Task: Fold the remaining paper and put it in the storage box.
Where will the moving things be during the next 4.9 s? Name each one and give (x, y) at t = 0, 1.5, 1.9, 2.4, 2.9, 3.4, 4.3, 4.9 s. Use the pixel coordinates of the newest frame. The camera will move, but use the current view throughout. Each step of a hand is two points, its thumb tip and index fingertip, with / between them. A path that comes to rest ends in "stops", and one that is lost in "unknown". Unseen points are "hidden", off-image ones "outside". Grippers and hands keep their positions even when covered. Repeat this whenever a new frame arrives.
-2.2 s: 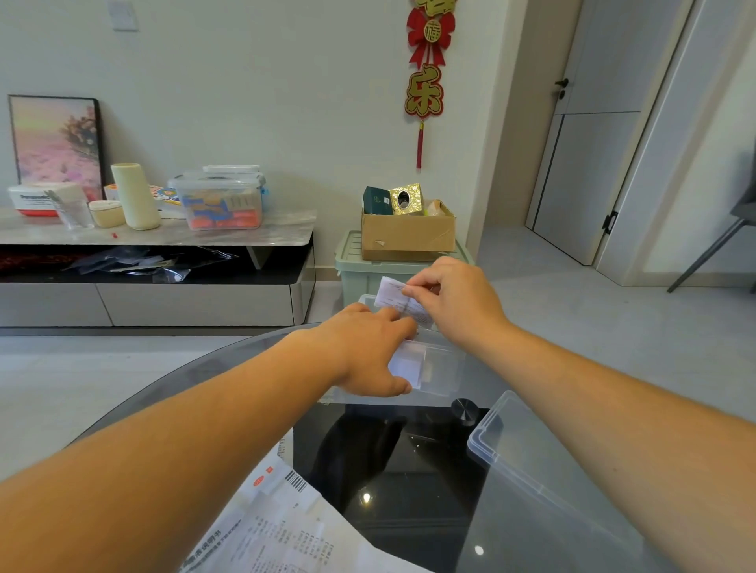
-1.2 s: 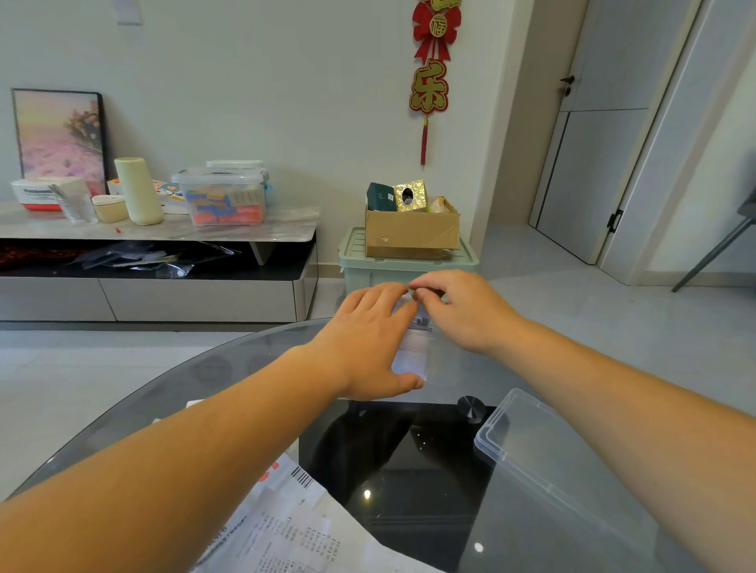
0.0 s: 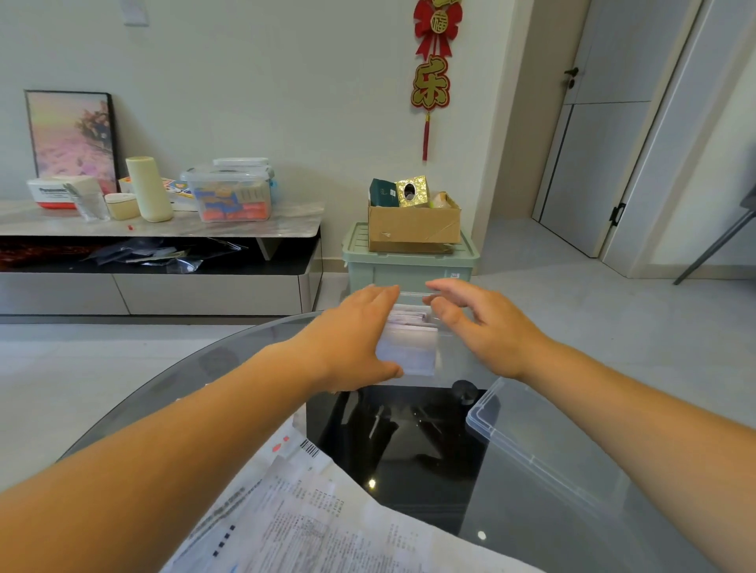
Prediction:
white printed leaflet: (317, 529) outside outside outside outside outside outside outside
large instruction sheet with red logo and barcodes: (289, 473) (289, 473) (289, 473) (289, 473) (289, 473) (289, 473) (289, 473) outside
left hand: (406, 366)/(401, 282) outside outside outside outside outside outside outside
right hand: (430, 302)/(422, 285) outside outside outside outside/(416, 532) outside/(408, 539) outside outside

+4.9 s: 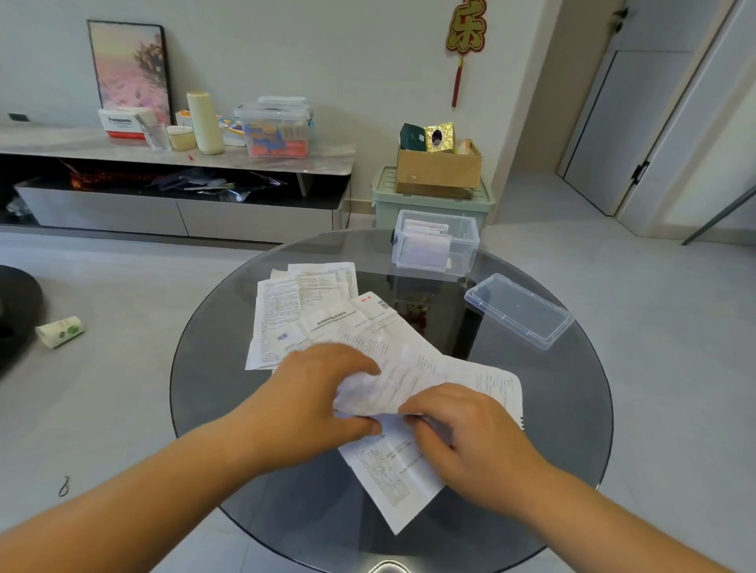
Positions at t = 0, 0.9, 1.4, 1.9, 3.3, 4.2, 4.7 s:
white printed leaflet: (384, 388) (399, 395) (405, 396) (402, 397) (418, 413) (417, 402) (419, 401)
left hand: (387, 422)/(382, 374) (394, 413)/(376, 349) (373, 415)/(378, 357) (400, 405)/(383, 376) (412, 407)/(403, 408) (404, 403)/(397, 367) (408, 402)/(407, 358)
right hand: (411, 419)/(394, 417) (407, 408)/(426, 351) (425, 411)/(434, 349) (404, 418)/(399, 391) (414, 423)/(416, 410) (433, 415)/(428, 367) (434, 409)/(423, 362)

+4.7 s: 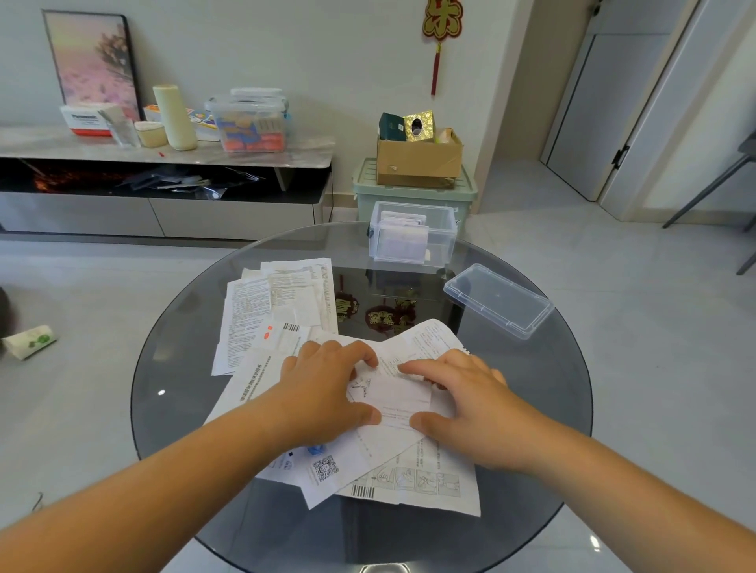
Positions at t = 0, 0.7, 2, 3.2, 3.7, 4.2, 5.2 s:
white printed leaflet: (395, 399) (398, 395) (408, 192) (401, 200) (406, 202) (410, 208) (402, 209)
left hand: (384, 401)/(382, 355) (401, 413)/(398, 369) (411, 252)/(409, 218) (409, 253)/(413, 219) (410, 253)/(413, 200) (411, 254)/(410, 204) (386, 382)/(379, 367)
right hand: (410, 407)/(398, 358) (391, 425)/(390, 369) (418, 188)/(412, 192) (419, 203)/(406, 207) (415, 195)/(407, 198) (405, 231)/(407, 208) (400, 410)/(394, 389)

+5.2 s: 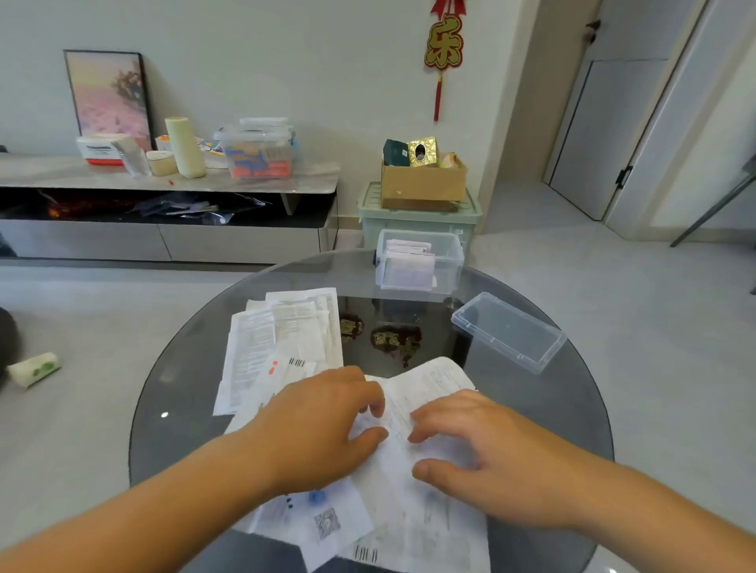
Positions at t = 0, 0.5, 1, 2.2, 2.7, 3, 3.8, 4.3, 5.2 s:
white leaflet with blue logo and QR code: (337, 484) (378, 469) (370, 464) (382, 412) (383, 414) (380, 415) (386, 425) (383, 424) (384, 418)
left hand: (394, 426)/(387, 408) (387, 536)/(387, 447) (368, 485)/(360, 479) (350, 399)/(343, 395) (385, 442)/(356, 366) (370, 462)/(363, 393) (381, 470)/(378, 414) (377, 472)/(380, 427) (356, 428)/(353, 432)
right hand: (410, 460)/(403, 434) (396, 526)/(398, 460) (380, 486)/(389, 491) (412, 429)/(436, 364) (385, 437)/(406, 388) (398, 440)/(414, 384) (393, 475)/(389, 411) (396, 477)/(385, 435) (411, 431)/(407, 423)

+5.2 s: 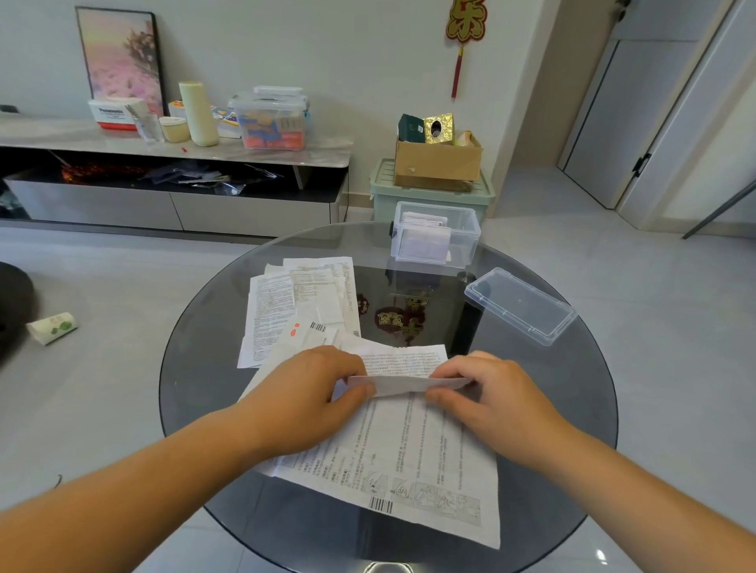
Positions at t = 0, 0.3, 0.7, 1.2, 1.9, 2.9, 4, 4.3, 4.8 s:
white leaflet with blue logo and QR code: (402, 376) (404, 366) (402, 359) (397, 364) (398, 394) (421, 373) (418, 379) stops
large instruction sheet with red logo and barcodes: (380, 431) (380, 431) (380, 431) (380, 431) (371, 446) (387, 447) stops
left hand: (375, 383)/(370, 388) (399, 379)/(370, 352) (396, 373)/(364, 332) (370, 382)/(368, 341) (400, 429)/(402, 366) (419, 382)/(403, 352) (396, 378)/(416, 365) (408, 378)/(413, 360) (409, 384)/(415, 345)
right hand: (426, 389)/(422, 382) (416, 367)/(430, 348) (399, 370)/(446, 327) (431, 370)/(452, 322) (396, 443)/(397, 388) (422, 380)/(438, 333) (421, 392)/(433, 340) (413, 393)/(424, 345) (413, 388)/(417, 346)

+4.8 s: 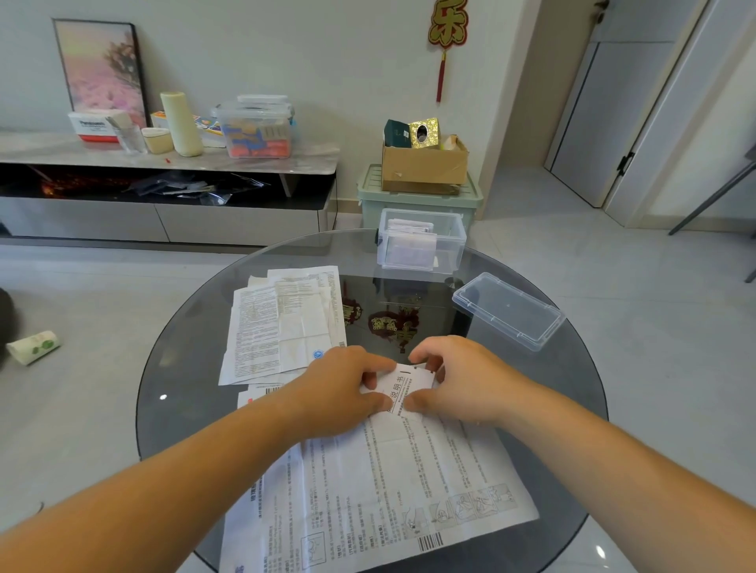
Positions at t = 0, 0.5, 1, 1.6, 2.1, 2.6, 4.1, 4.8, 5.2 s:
white leaflet with blue logo and QR code: (402, 388) (404, 397) (406, 366) (408, 383) (408, 415) (406, 414) (408, 385) (426, 202) (418, 215)
left hand: (396, 396)/(402, 355) (399, 404)/(412, 360) (400, 363)/(402, 354) (400, 384)/(392, 388) (415, 408)/(403, 410) (412, 403)/(380, 391) (407, 373)/(402, 370) (422, 253)/(414, 215) (419, 261)/(415, 228)
right hand: (400, 401)/(404, 357) (405, 389)/(408, 366) (413, 368)/(411, 350) (412, 387)/(416, 390) (407, 407)/(433, 429) (397, 410)/(435, 397) (409, 376)/(408, 377) (429, 196)/(427, 200) (421, 206)/(416, 210)

